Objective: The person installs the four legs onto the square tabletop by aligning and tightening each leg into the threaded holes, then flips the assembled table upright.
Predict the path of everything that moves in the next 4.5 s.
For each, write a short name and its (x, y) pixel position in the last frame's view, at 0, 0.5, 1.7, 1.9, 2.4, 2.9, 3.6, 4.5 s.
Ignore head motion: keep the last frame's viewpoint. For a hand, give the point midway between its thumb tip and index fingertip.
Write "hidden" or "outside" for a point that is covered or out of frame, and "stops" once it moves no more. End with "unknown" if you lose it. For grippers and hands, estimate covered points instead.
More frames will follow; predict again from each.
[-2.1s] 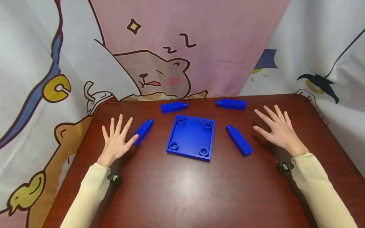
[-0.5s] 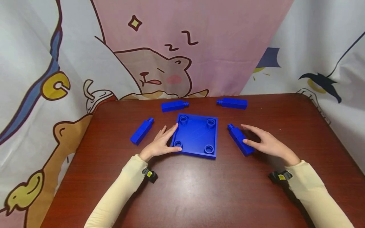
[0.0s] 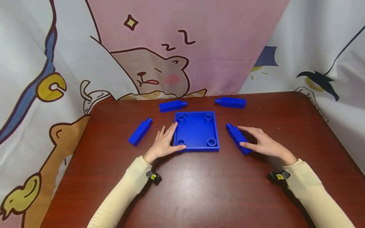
blue threaded table leg: (239, 139) (238, 137) (239, 121) (237, 117) (221, 105) (213, 106) (212, 105) (209, 108)
right hand: (244, 136) (243, 139) (246, 115) (243, 110) (227, 96) (216, 98) (214, 98) (213, 100)

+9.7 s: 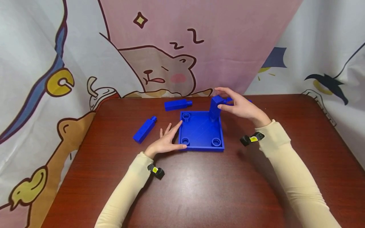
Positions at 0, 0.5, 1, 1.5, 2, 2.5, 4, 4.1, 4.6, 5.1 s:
right hand: (221, 98) (219, 103) (221, 103) (219, 99) (221, 101) (223, 104) (221, 100) (221, 101) (231, 99) (249, 100)

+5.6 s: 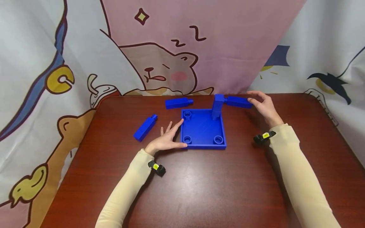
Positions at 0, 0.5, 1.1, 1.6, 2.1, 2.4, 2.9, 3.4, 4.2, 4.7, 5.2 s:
blue threaded table leg: (238, 102) (239, 102) (237, 103) (239, 104) (241, 104) (244, 104) (246, 105) (243, 112) (231, 126) (226, 130) (223, 131)
right hand: (252, 95) (252, 99) (249, 104) (252, 104) (255, 103) (258, 101) (261, 101) (255, 106) (242, 118) (232, 124) (228, 125)

